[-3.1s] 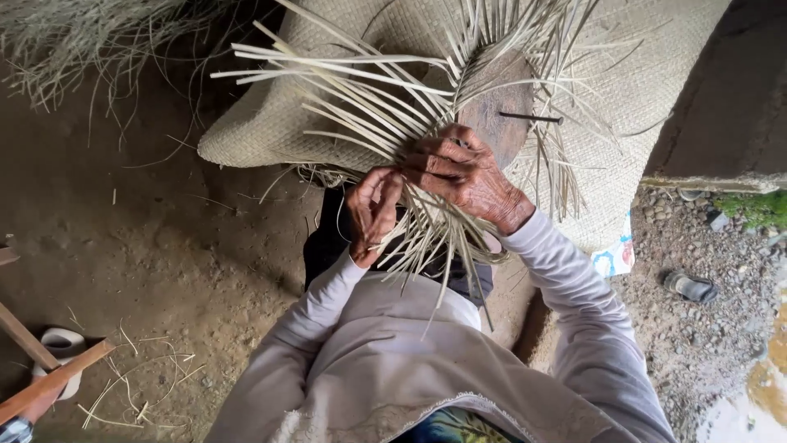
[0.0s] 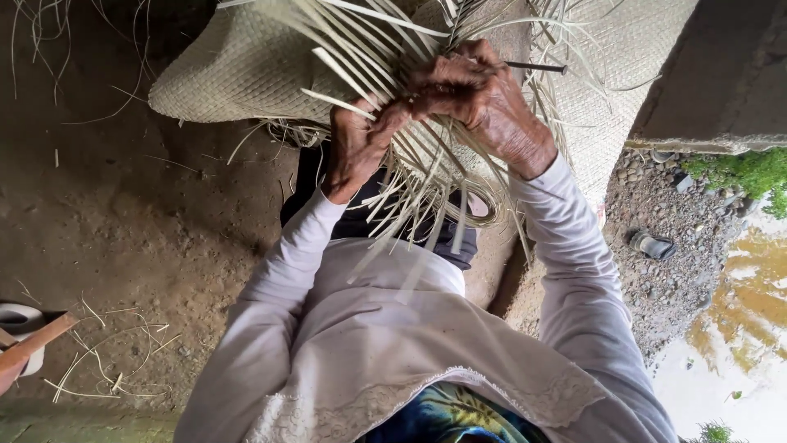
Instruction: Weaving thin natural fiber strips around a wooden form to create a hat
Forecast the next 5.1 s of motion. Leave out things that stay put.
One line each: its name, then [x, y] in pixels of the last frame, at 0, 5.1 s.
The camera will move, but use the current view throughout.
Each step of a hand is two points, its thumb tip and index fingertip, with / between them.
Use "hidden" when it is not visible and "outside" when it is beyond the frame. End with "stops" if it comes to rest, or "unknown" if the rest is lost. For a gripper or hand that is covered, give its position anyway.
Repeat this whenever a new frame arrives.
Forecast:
left hand: [409, 116]/[405, 103] [371, 44]/[372, 69]
right hand: [417, 123]/[416, 117] [445, 37]/[441, 26]

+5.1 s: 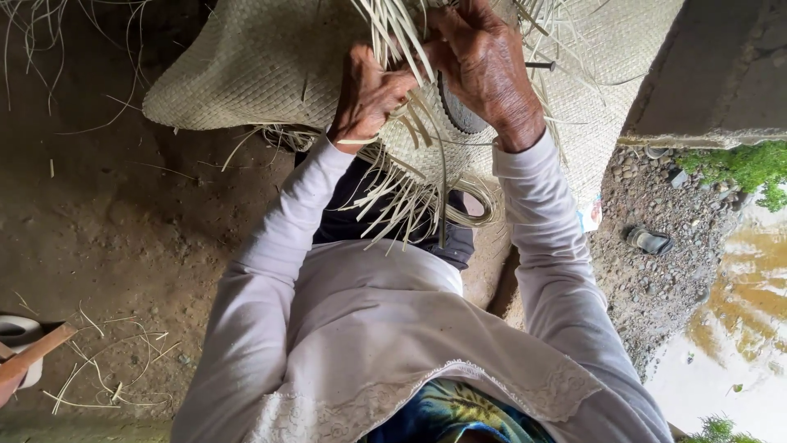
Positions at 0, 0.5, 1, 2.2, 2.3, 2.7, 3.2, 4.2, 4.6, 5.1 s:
partly woven fiber hat with loose strips: [418, 98] [421, 98] [422, 94] [428, 104] [431, 105] [430, 105] [426, 103] [431, 114] [426, 112] [420, 109]
left hand: [359, 48]/[361, 73] [411, 75]/[383, 75] [362, 41]/[407, 49] [369, 50]/[419, 44] [386, 95]/[412, 49] [389, 86]/[426, 49] [412, 70]/[427, 58] [423, 51]/[409, 23] [423, 54]/[420, 44] [423, 47]/outside
right hand: [431, 39]/[426, 29] [431, 56]/[434, 71] [449, 81]/[464, 91] [451, 77]/[468, 101] [448, 86]/[464, 104] [461, 78]/[464, 94] [457, 81]/[469, 82] [617, 183]/[613, 205] [620, 212]/[623, 217] [502, 236]/[502, 248]

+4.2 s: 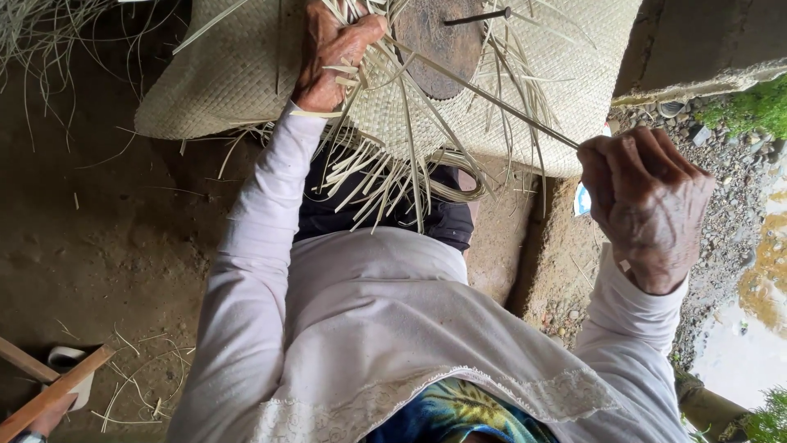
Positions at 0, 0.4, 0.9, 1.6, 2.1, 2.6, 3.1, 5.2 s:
partly woven fiber hat with loose strips: [391, 92] [388, 92] [394, 92] [393, 90] [365, 80] [365, 95] [363, 99] [376, 100]
left hand: [376, 31]/[356, 4] [374, 33]/[369, 23] [385, 28]/outside [361, 73]/[360, 73] [301, 81]/[289, 98] [310, 124]/[301, 140] [224, 103]/[214, 103] [345, 112]/[337, 111]
right hand: [597, 133]/[597, 158] [610, 165]/[613, 170] [505, 213]/[506, 225] [428, 83]/[410, 104] [363, 112]/[346, 115] [367, 74]/[378, 80] [362, 62]/[371, 64] unknown

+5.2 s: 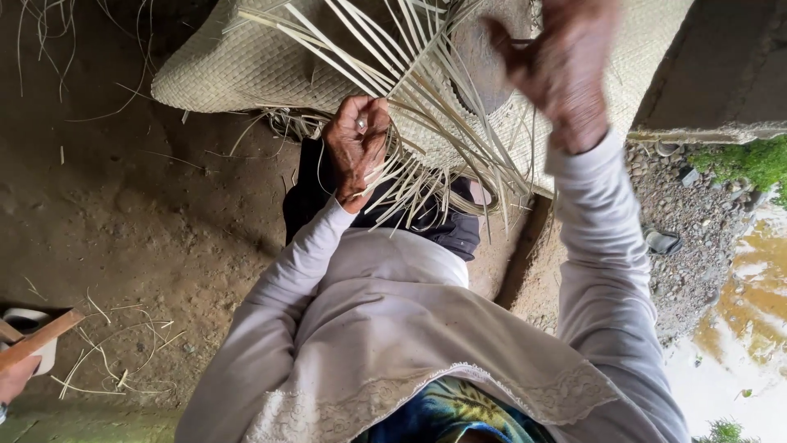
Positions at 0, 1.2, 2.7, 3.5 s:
left hand: [391, 112]/[385, 109] [390, 118]/[388, 105] [394, 99]/[394, 99] [395, 104]/[399, 85]

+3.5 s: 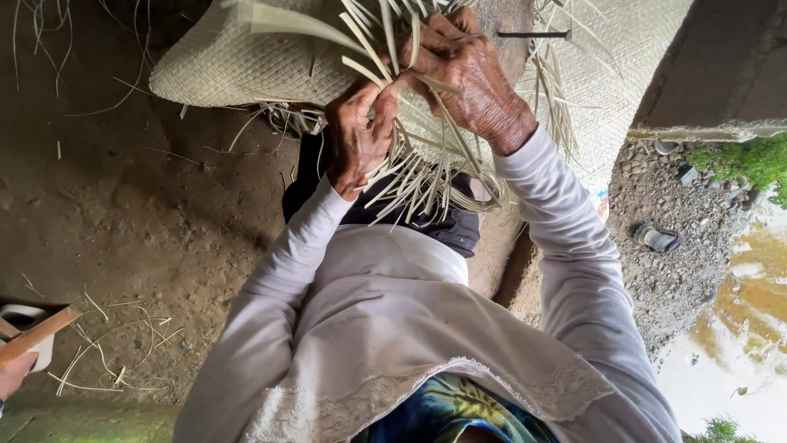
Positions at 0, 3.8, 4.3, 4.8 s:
left hand: [392, 100]/[396, 80] [388, 77]/[383, 56] [402, 56]/[387, 66] [420, 52]/[391, 47]
right hand: [399, 90]/[385, 52] [418, 41]/[416, 31] [418, 58]/[416, 62] [422, 25]/[431, 16]

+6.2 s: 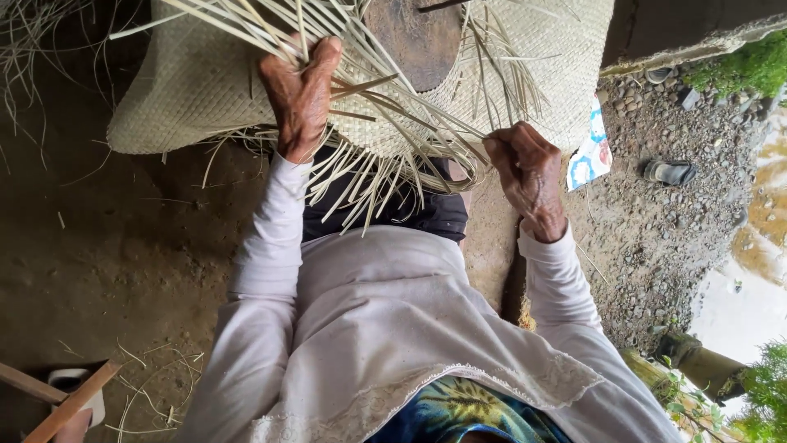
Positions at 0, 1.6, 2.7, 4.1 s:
partly woven fiber hat with loose strips: [375, 92] [358, 101] [358, 101] [352, 110]
left hand: [334, 44]/[333, 55] [239, 62]/[236, 54] [281, 118]/[283, 121] [306, 121]/[297, 116]
right hand: [486, 140]/[489, 146] [681, 41]/[664, 62] [322, 74]/[331, 67] [330, 75]/[329, 75]

